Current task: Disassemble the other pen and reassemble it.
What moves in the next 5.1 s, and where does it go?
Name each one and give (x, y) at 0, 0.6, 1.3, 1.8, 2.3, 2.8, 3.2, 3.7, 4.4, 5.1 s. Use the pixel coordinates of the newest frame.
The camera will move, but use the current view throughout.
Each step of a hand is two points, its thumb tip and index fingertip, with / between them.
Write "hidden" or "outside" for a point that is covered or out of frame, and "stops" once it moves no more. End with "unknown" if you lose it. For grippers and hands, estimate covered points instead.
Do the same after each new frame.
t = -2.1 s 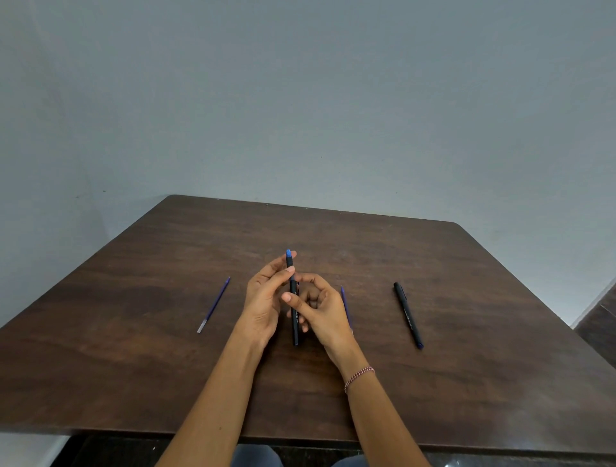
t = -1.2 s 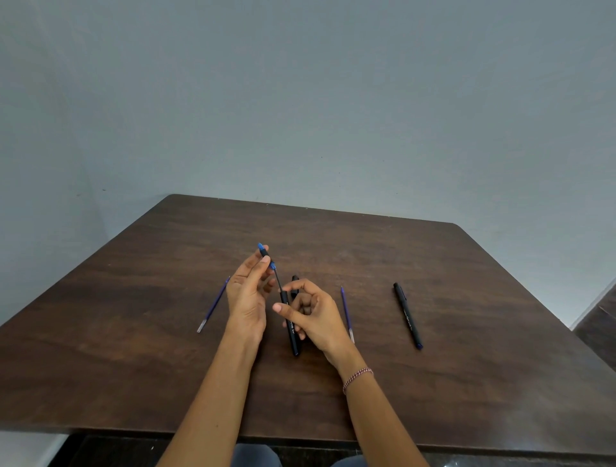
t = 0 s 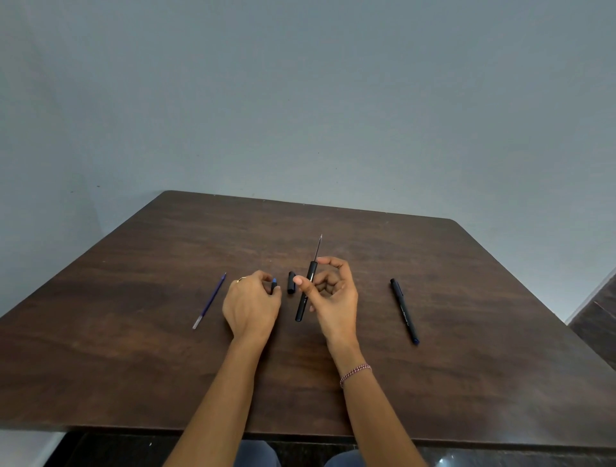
black pen barrel: (306, 292) (303, 294) (294, 304) (286, 316) (284, 324) (288, 320) (295, 308) (294, 309) (309, 291) (312, 282)
dark and white pen refill: (317, 252) (309, 254) (289, 261) (273, 265) (254, 264) (242, 264) (239, 265) (230, 273) (222, 309) (222, 309)
left hand: (277, 281)/(268, 272) (274, 261)/(277, 256) (291, 265)/(291, 267) (273, 256)/(274, 256) (248, 252)/(250, 249) (230, 254)/(232, 250) (228, 250)/(227, 249) (229, 275)/(225, 274) (274, 271)/(274, 269) (310, 295)/(307, 282)
right hand: (296, 278)/(317, 260) (294, 278)/(305, 273) (286, 284)/(288, 282) (272, 297)/(279, 295) (267, 306)/(274, 303) (272, 300)/(276, 298) (283, 286)/(284, 288) (281, 287)/(284, 289) (303, 270)/(308, 271) (321, 265)/(321, 263)

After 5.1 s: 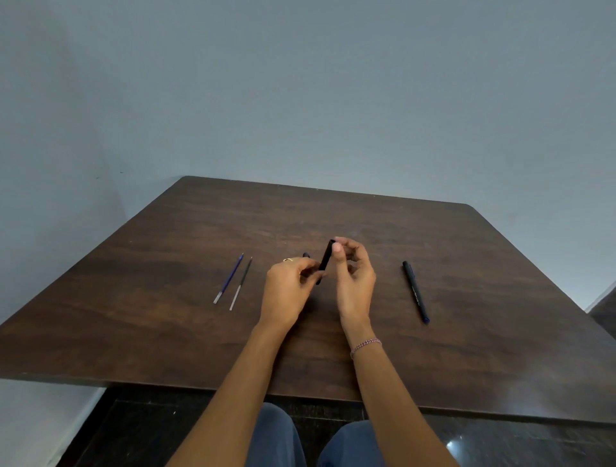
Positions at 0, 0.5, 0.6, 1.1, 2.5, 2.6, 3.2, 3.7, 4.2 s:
black pen barrel: (324, 262) (323, 261) (324, 263) (323, 267) (324, 270) (324, 270) (327, 269) (314, 254) (276, 241)
blue pen refill: (354, 287) (354, 287) (354, 287) (356, 289) (390, 254) (385, 255) (360, 256) (331, 225) (276, 207)
left hand: (323, 274)/(320, 262) (322, 270)/(317, 261) (322, 271)/(317, 261) (319, 274)/(315, 266) (316, 276)/(315, 266) (317, 276)/(316, 266) (324, 280)/(320, 269) (314, 266)/(309, 258) (282, 251)/(276, 245)
right hand: (333, 245)/(334, 243) (369, 270)/(373, 277) (361, 273)/(373, 283) (358, 277)/(364, 279) (394, 249)/(394, 254) (391, 250)/(391, 255) (353, 257)/(354, 255) (371, 248)/(363, 250) (341, 255)/(339, 259)

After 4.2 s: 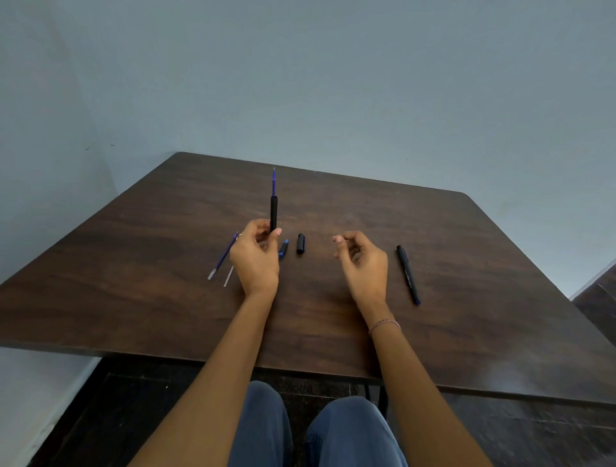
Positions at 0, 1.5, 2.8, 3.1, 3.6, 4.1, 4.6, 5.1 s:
black pen barrel: (273, 220) (272, 219) (304, 241) (305, 241) (304, 241) (306, 242) stops
blue and black pen tip section: (284, 248) (322, 244) (375, 223) (370, 223) (371, 224) (364, 225) (348, 229) (349, 229)
blue pen refill: (274, 185) (278, 185) (338, 230) (340, 231) (340, 232) (338, 234) hidden hidden
left hand: (278, 230)/(273, 224) (278, 228)/(271, 224) (302, 249)/(301, 240) (301, 249)/(301, 241) (302, 248)/(302, 241) (303, 248)/(302, 240) (307, 251)/(306, 241) (308, 250)/(307, 242)
right hand: (338, 236)/(336, 240) (325, 252)/(324, 243) (371, 225)/(389, 215) (368, 226)/(384, 214) (369, 226)/(385, 215) (363, 227)/(377, 214) (350, 232)/(361, 218) (353, 231)/(358, 220)

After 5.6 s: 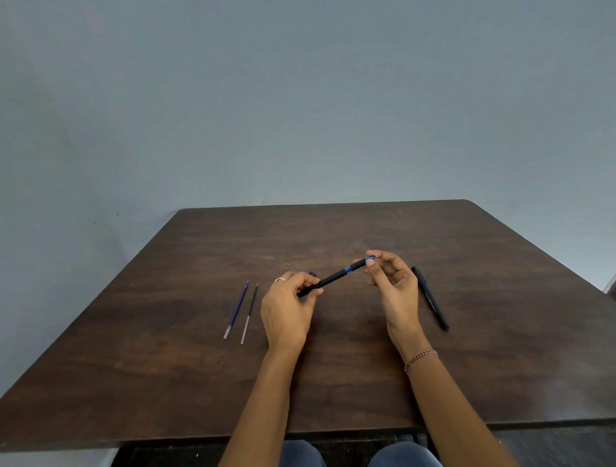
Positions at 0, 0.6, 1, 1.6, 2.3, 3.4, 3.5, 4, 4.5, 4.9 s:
right hand: (367, 262)/(367, 254) (363, 260)/(362, 253) (364, 263)/(362, 253) (354, 273)/(364, 248) (370, 263)/(364, 253) (357, 269)/(365, 252) (358, 272)/(366, 252) (354, 275)/(362, 250) (354, 271)/(363, 250) (358, 273)/(368, 249)

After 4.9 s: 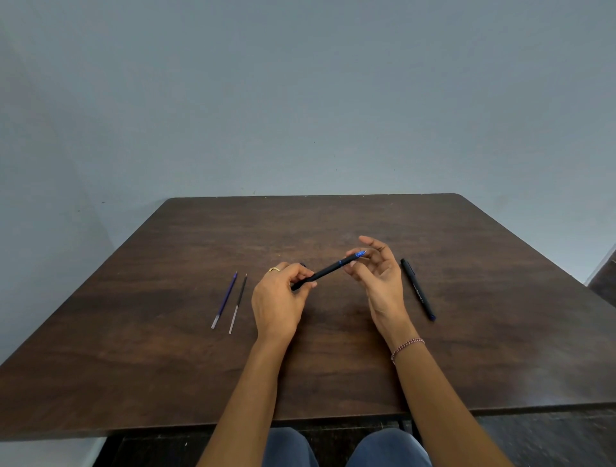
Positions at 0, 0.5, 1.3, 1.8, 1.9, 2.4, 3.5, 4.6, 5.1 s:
black pen barrel: (316, 275) (316, 276) (315, 276) (316, 276) (316, 276) (320, 279) (288, 259) (288, 259) (294, 263)
blue and black pen tip section: (352, 257) (351, 258) (350, 256) (352, 257) (353, 258) (358, 261) (289, 223) (284, 223) (295, 227)
black pen cap with blue clip: (303, 266) (303, 266) (303, 266) (303, 266) (303, 266) (303, 266) (303, 266) (307, 277) (315, 278)
left hand: (315, 284)/(314, 274) (315, 285)/(314, 274) (315, 283)/(313, 275) (315, 283)/(314, 274) (316, 284)/(314, 275) (321, 289)/(317, 279) (296, 270)/(286, 266) (285, 269)/(281, 259) (294, 274)/(290, 263)
right hand: (348, 264)/(358, 241) (349, 263)/(359, 239) (347, 259)/(346, 247) (347, 257)/(352, 256) (348, 257)/(354, 257) (350, 254)/(357, 262) (335, 264)/(335, 264) (300, 280)/(304, 272) (317, 280)/(316, 276)

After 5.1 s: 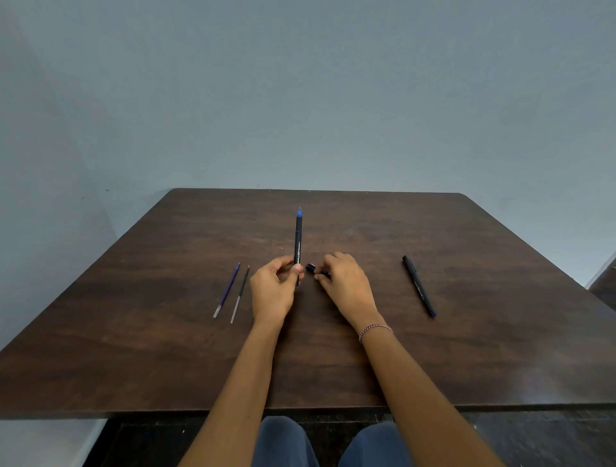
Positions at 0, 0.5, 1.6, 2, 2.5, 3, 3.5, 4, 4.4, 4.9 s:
black pen barrel: (297, 256) (298, 256) (323, 268) (323, 270) (324, 271) (321, 271) (318, 270) stops
blue and black pen tip section: (299, 221) (298, 220) (345, 244) (347, 247) (351, 251) (350, 252) hidden hidden hidden hidden
black pen cap with blue clip: (318, 272) (336, 253) (363, 241) (373, 238) (374, 237) (372, 238) (358, 239) (353, 244) (352, 247) (348, 245)
left hand: (297, 267)/(293, 256) (300, 268)/(297, 257) (317, 281)/(316, 268) (319, 284)/(318, 270) (318, 284)/(318, 271) (316, 282)/(316, 268) stops
right hand: (320, 273)/(319, 270) (333, 257)/(342, 249) (364, 237)/(374, 231) (373, 236)/(384, 232) (375, 237)/(384, 231) (373, 237)/(383, 229) (357, 240)/(367, 228) (349, 240)/(362, 232) (343, 242)/(358, 235) (334, 250)/(353, 232)

